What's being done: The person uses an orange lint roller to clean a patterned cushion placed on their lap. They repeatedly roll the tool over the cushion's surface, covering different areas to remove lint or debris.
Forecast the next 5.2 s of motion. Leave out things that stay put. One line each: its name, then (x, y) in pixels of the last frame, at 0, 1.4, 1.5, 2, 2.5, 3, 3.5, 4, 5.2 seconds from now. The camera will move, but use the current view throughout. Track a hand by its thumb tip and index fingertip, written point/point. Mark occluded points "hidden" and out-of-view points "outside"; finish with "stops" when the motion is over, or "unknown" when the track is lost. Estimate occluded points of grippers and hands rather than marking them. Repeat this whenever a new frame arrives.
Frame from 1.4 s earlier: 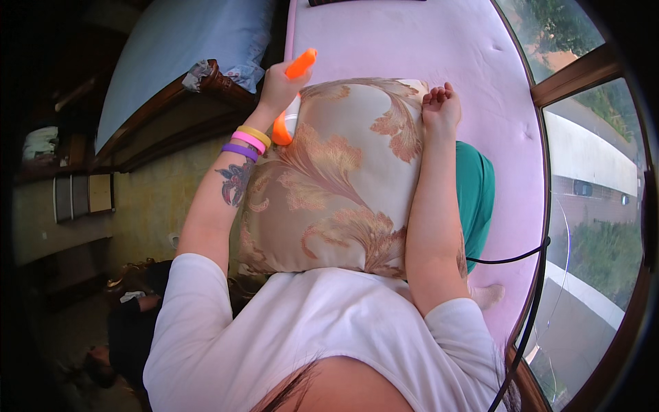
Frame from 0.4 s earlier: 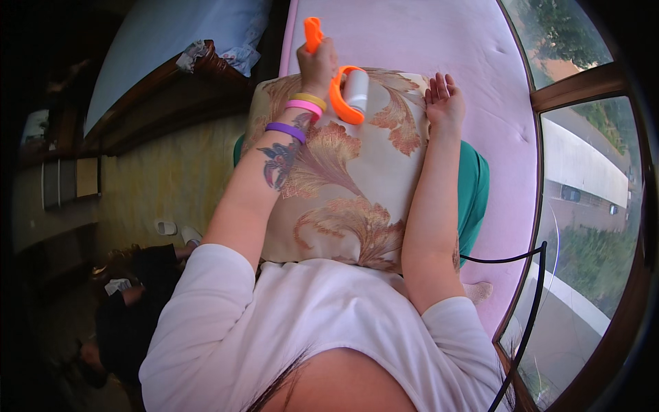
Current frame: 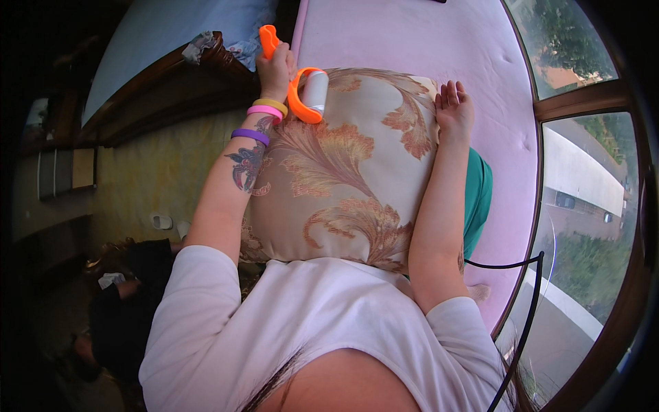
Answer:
orange lint roller: (295, 82) (392, 65) (417, 76) (349, 62) (247, 77) (304, 71) (419, 88) (271, 81) (391, 93)
left hand: (286, 44)/(282, 60) (395, 25)/(390, 26) (417, 39)/(414, 48) (345, 17)/(344, 30) (266, 42)/(260, 45) (324, 36)/(316, 42) (418, 52)/(415, 63) (261, 43)/(258, 58) (384, 54)/(382, 68)
right hand: (458, 92)/(457, 82) (457, 95)/(458, 87) (459, 99)/(461, 91) (461, 101)/(465, 94) stops

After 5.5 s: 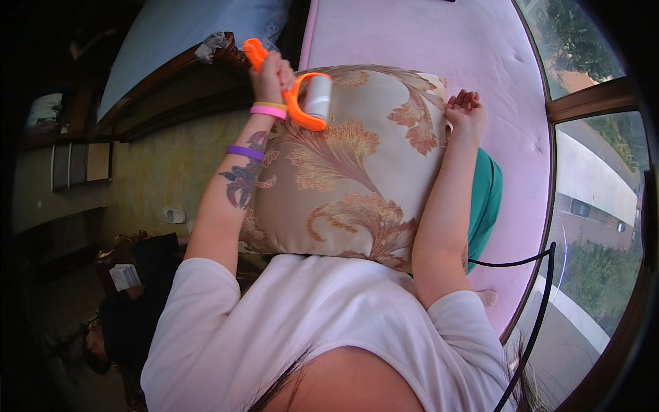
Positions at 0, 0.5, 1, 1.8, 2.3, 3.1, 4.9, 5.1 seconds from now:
orange lint roller: (295, 91) (251, 126) (371, 112) (237, 128) (255, 147) (332, 127) (224, 172) (228, 210)
left hand: (278, 54)/(274, 71) (242, 85)/(237, 96) (374, 73)/(370, 87) (226, 96)/(224, 111) (240, 114)/(238, 124) (319, 84)/(314, 108) (209, 146)/(209, 165) (205, 186)/(206, 202)
right hand: (470, 99)/(475, 92) (484, 106)/(491, 102) (479, 107)/(486, 103) (471, 107)/(477, 101) (475, 110)/(481, 106) stops

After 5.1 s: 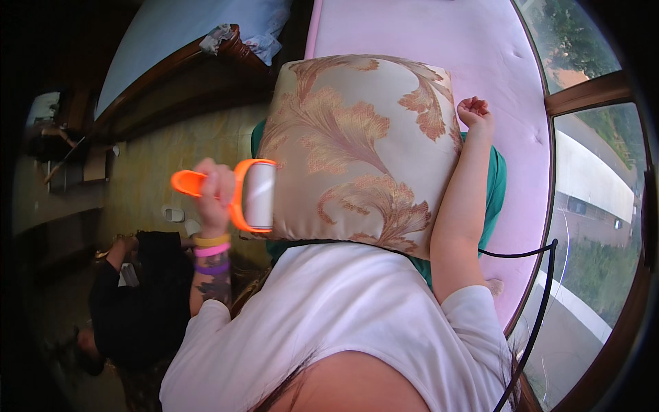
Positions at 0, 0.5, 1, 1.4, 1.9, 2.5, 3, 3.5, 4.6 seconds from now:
orange lint roller: (238, 193) (403, 202) (301, 197) (380, 227) (362, 168) (338, 75) (377, 158) (286, 198) (417, 89)
left hand: (216, 168)/(215, 185) (403, 197)/(389, 202) (297, 195)/(287, 196) (366, 242)/(383, 168) (276, 167)/(265, 142) unknown
right hand: (479, 108)/(485, 104) (437, 148)/(429, 134) (417, 177)/(413, 148) (365, 215)/(360, 195) (357, 167)/(350, 152) (335, 70)/(336, 64) (360, 161)/(365, 156) (269, 210)/(278, 194) (423, 64)/(422, 62)

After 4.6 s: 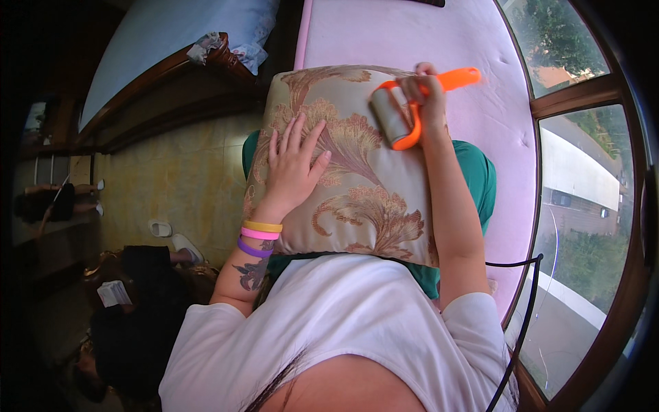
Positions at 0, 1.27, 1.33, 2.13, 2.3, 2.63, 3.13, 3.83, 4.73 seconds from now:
orange lint roller: (412, 101) (371, 100) (359, 103) (321, 113) (348, 107) (445, 111) (388, 106) (309, 89) (426, 81)
left hand: (326, 155)/(320, 123) (348, 200)/(356, 163) (348, 200)/(355, 167) (346, 203)/(356, 187) (345, 203)/(356, 188) (344, 201)/(357, 185) (349, 203)/(359, 176) (352, 191)/(350, 158) (112, 213)/(126, 199)
right hand: (418, 77)/(416, 74) (380, 76)/(368, 75) (361, 78)/(350, 77) (311, 99)/(306, 97) (345, 92)/(340, 86) (452, 91)/(446, 85) (394, 86)/(396, 82) (302, 72)/(300, 72) (443, 57)/(435, 58)

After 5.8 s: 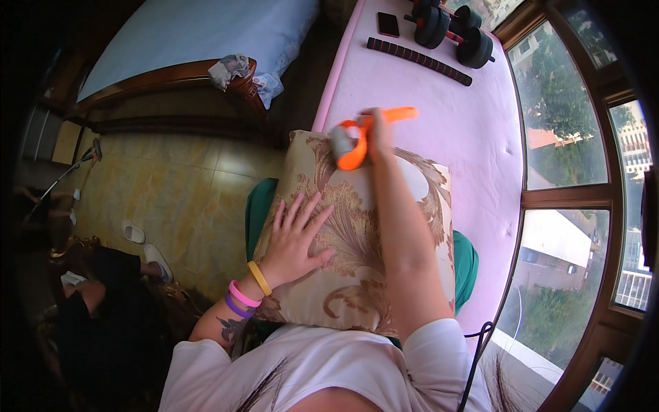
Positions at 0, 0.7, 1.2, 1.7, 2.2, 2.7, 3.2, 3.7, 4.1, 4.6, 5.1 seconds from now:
orange lint roller: (362, 132) (429, 172) (295, 150) (384, 177) (484, 237) (381, 202) (298, 191) (411, 201) (481, 242) (364, 254) (336, 261)
left hand: (335, 252)/(332, 209) (340, 277)/(359, 243) (339, 276)/(353, 242) (340, 276)/(358, 241) (347, 299)/(372, 263) (348, 306)/(372, 276) (343, 303)/(365, 274) (347, 306)/(373, 274) (340, 254)/(358, 215) (341, 209)/(358, 186) (339, 209)/(358, 186)
right hand: (372, 112)/(364, 113) (445, 154)/(441, 153) (294, 138)/(292, 137) (388, 162)/(382, 163) (503, 225)/(500, 225) (384, 186)/(381, 187) (289, 180)/(286, 178) (414, 184)/(411, 185) (489, 226)/(484, 226) (362, 242)/(361, 240) (331, 246)/(331, 246)

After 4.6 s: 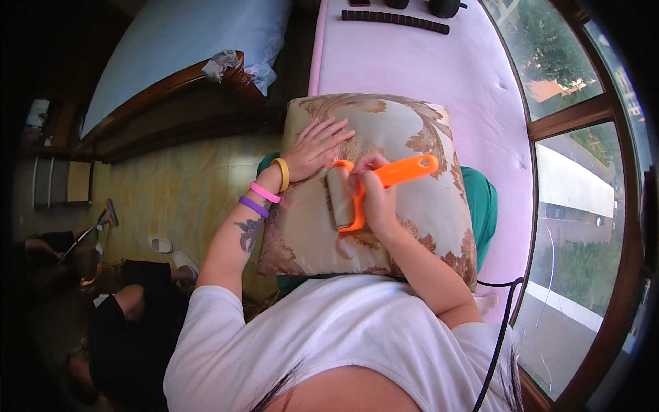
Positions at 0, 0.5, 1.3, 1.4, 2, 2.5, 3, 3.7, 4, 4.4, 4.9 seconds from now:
orange lint roller: (364, 185) (337, 196) (403, 229) (371, 234) (351, 255) (463, 254) (421, 203) (258, 232) (345, 158) (459, 152) (412, 145)
left hand: (339, 156)/(351, 133) (337, 157)/(351, 133) (336, 159)/(347, 135) (331, 169)/(341, 143) (280, 238)/(271, 211) (374, 262)/(389, 228) (390, 269)/(413, 261) (381, 274)/(395, 261) (390, 270)/(413, 262) (386, 245)/(412, 211) (385, 249)/(411, 219)
right hand: (360, 174)/(358, 172) (330, 182)/(330, 182) (399, 220)/(403, 220) (362, 230)/(364, 229) (336, 261)/(334, 258) (455, 242)/(455, 242) (406, 195)/(406, 193) (240, 239)/(237, 231) (331, 152)/(327, 150) (462, 133)/(460, 134) (411, 129)/(408, 129)

